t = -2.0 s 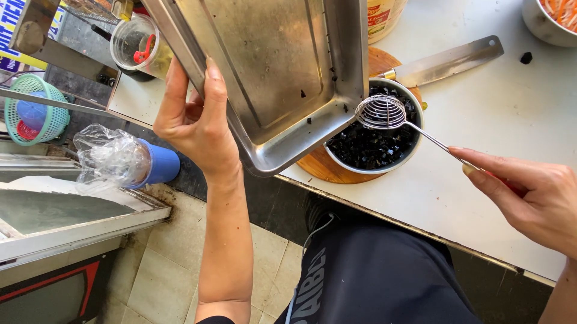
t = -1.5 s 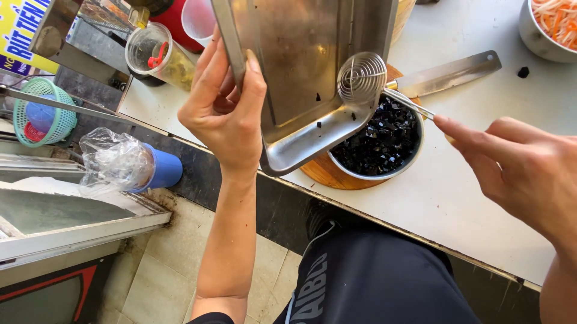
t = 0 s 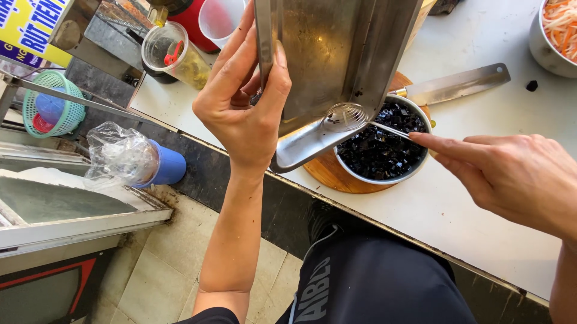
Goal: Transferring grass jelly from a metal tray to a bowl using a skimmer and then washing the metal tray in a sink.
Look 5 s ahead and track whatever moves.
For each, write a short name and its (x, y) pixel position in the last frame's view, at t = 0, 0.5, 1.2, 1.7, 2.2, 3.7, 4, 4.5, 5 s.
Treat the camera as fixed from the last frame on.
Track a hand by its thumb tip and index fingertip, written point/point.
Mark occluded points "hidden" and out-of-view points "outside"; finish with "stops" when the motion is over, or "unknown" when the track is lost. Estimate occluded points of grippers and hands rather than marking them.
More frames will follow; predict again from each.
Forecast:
rectangular metal tray: (329, 63) (326, 68) (329, 64) (342, 71) (341, 70) (297, 66) (267, 73) (397, 84) (534, 195)
wire skimmer with red handle: (388, 130) (406, 127) (416, 107) (382, 78) (400, 65) (433, 144) (419, 164) outside outside
left hand: (279, 55)/(260, 26) (276, 61)/(253, 22) (281, 53)/(262, 23) (285, 53)/(265, 24) (282, 54)/(260, 21) (245, 82)/(219, 63) (220, 89)/(187, 68) (328, 83)/(304, 56) (496, 173)/(484, 150)
right hand: (437, 162)/(412, 133) (461, 153)/(432, 131) (462, 141)/(441, 113) (395, 111)/(384, 89) (401, 105)/(387, 95) (470, 189)/(461, 157) (449, 199)/(435, 173) (576, 216)/(537, 189) outside/(553, 256)

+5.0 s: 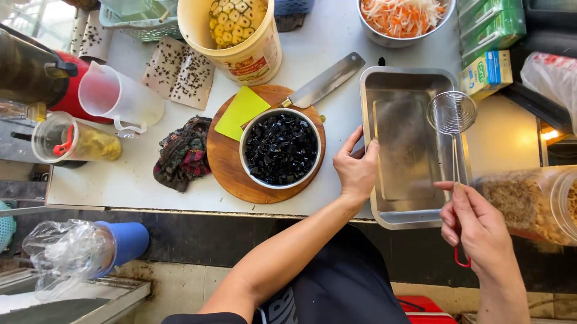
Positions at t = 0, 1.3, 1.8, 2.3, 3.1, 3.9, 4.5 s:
wire skimmer with red handle: (455, 162) (358, 189) (378, 186) (345, 179) (256, 166) (276, 177) (294, 187)
left hand: (375, 141)/(364, 125) (358, 74)/(365, 71) (376, 64)/(372, 67) (334, 61)/(343, 50) (234, 150)/(235, 129) (234, 149)/(244, 139) (238, 152)/(245, 135)
right hand: (458, 190)/(436, 190) (342, 223)/(360, 202) (366, 215)/(381, 197) (338, 211)/(352, 190) (254, 198)/(261, 172) (287, 206)/(281, 186) (314, 217)/(302, 196)

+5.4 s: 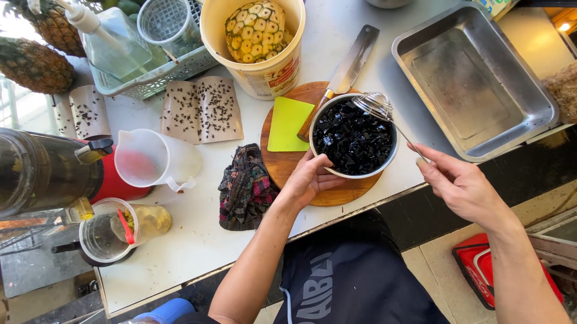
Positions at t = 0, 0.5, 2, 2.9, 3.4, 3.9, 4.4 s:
wire skimmer with red handle: (404, 136) (384, 102) outside hidden hidden hidden hidden
metal bowl of black grass jelly: (354, 136) (353, 139) outside outside hidden hidden hidden
left hand: (328, 161)/(330, 145) (331, 169)/(332, 154) outside outside unknown
right hand: (421, 167)/(413, 145) (414, 126)/(398, 106) outside unknown

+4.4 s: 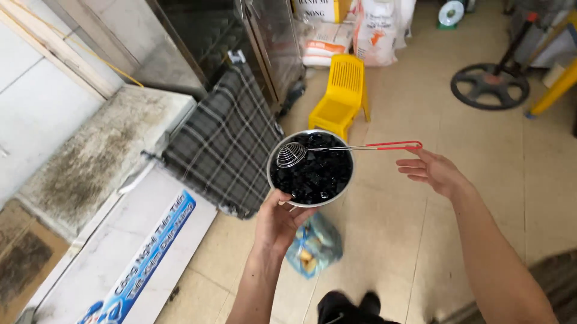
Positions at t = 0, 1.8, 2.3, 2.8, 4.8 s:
wire skimmer with red handle: (343, 148) outside outside outside outside
metal bowl of black grass jelly: (310, 168) outside outside outside outside
left hand: (286, 194)/(295, 186) outside unknown
right hand: (418, 146)/(404, 150) outside outside outside outside

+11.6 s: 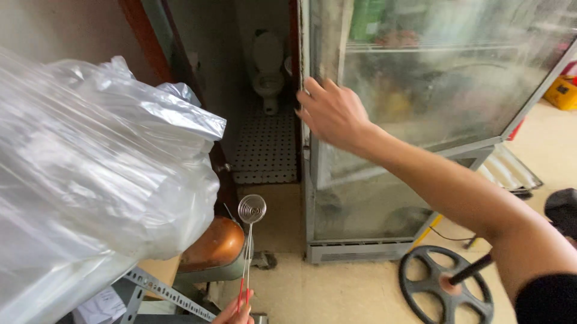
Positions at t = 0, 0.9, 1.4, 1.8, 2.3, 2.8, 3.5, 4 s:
wire skimmer with red handle: (248, 252) (426, 82) hidden hidden hidden hidden hidden hidden
upper glass fridge door: (442, 76) hidden hidden hidden (432, 86) hidden hidden hidden
left hand: (247, 307)/(248, 293) (430, 89)/(425, 99) (441, 127)/(456, 129) (437, 207)/(453, 222) (422, 268)/(426, 278) outside outside outside

